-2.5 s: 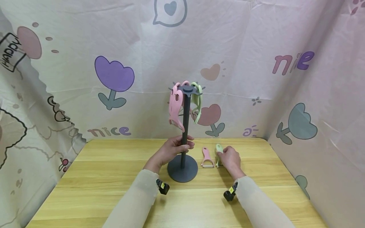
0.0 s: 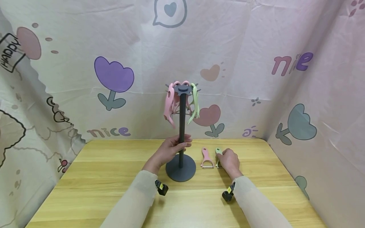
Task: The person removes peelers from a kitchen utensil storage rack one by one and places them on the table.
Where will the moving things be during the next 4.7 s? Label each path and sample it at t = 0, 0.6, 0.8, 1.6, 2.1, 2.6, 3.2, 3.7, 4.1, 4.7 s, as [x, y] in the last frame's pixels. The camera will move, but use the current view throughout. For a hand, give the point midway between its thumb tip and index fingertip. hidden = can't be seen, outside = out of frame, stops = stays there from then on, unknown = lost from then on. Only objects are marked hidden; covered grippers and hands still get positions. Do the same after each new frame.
right hand: [218, 156] [218, 157] [218, 157] [220, 153] [214, 143] [206, 129] [199, 114] [192, 110] stops

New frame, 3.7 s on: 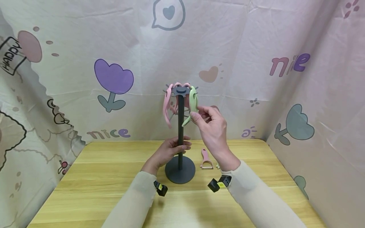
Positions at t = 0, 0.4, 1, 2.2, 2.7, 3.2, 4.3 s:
light green peeler: [193, 106] [192, 106] [192, 107] [196, 107] [197, 107] [200, 111] [205, 120]
right hand: [190, 111] [188, 112] [188, 111] [191, 109] [192, 111] [195, 114] [202, 123]

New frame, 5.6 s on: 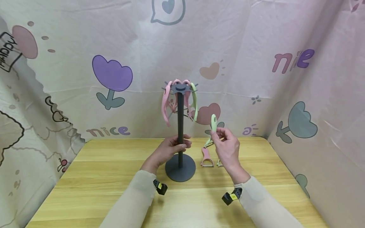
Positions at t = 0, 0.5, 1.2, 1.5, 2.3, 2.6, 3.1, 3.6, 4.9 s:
light green peeler: [213, 130] [221, 136] [228, 146] [231, 148] [235, 154] stops
right hand: [210, 132] [215, 136] [223, 144] [227, 147] [234, 152] [234, 154] stops

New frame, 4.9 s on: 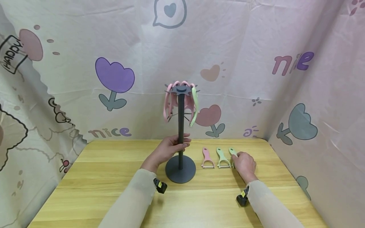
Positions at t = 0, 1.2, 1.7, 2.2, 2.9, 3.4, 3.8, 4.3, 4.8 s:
right hand: [233, 157] [235, 153] [224, 145] [213, 138] [199, 116] [187, 109] stops

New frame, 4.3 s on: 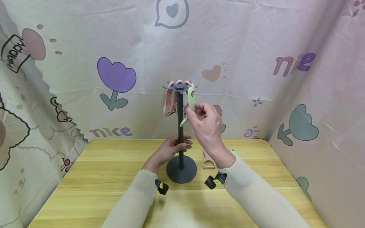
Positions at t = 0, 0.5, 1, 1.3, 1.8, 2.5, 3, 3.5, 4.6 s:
light green peeler: [191, 106] [192, 106] [193, 106] [194, 106] [194, 106] [195, 106] [195, 106] [195, 106] [199, 107]
right hand: [186, 109] [188, 109] [189, 109] [190, 109] [191, 109] [191, 109] [191, 109] [191, 109] [195, 110]

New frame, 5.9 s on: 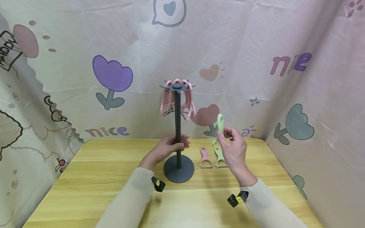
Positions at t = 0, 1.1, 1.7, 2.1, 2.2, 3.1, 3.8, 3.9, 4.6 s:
light green peeler: [220, 129] [236, 144] [245, 150] [247, 153] [247, 153] [246, 155] stops
right hand: [217, 132] [234, 144] [244, 150] [247, 153] stops

